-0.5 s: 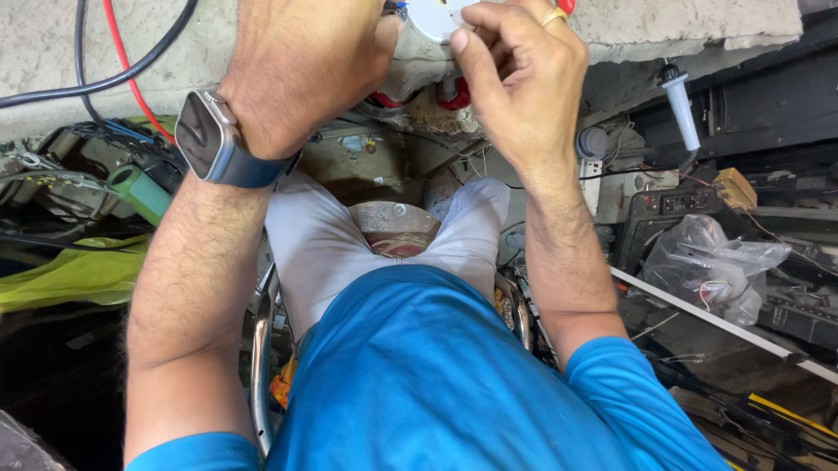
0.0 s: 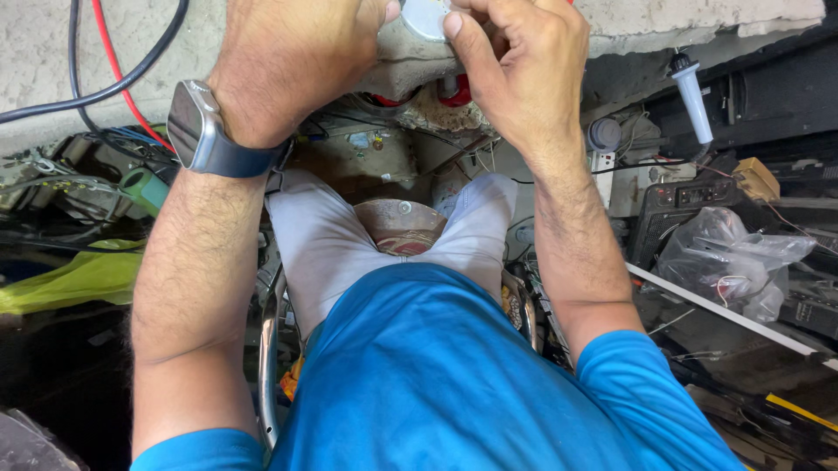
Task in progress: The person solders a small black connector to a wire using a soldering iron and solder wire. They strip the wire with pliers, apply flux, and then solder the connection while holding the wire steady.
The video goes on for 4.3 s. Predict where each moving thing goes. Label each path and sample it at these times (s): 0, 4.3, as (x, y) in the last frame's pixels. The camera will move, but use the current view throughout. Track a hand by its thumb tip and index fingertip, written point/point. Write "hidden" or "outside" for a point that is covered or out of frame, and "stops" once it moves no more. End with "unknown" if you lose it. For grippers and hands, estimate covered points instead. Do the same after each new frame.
left hand: (363, 15)/(358, 24) (406, 24)/outside

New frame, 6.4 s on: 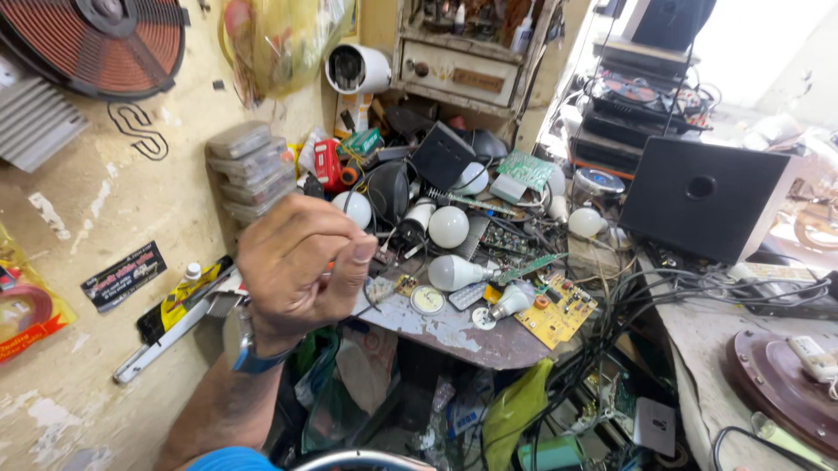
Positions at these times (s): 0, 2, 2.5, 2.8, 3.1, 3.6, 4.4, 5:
small yellow-handled screwdriver: hidden hidden hidden hidden (625, 387) outside outside outside

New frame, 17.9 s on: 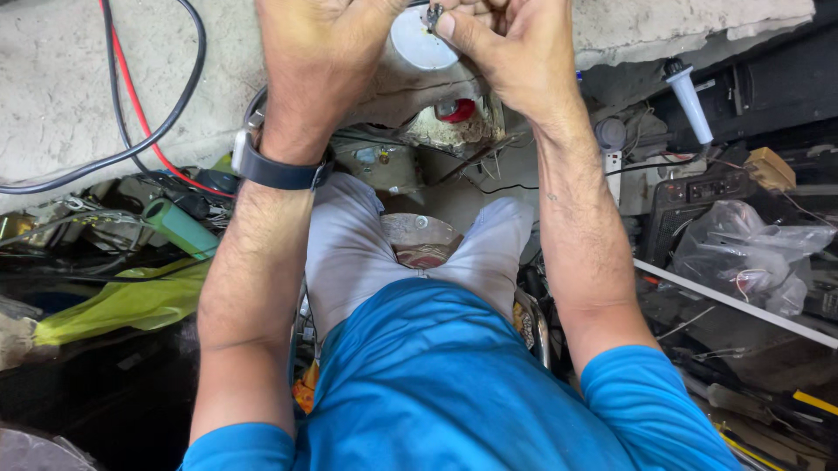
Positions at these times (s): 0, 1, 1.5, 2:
black cable with blue wire end: (257, 102) (258, 91) (260, 85) (262, 72)
left hand: outside/(401, 2) outside outside/(396, 0) outside

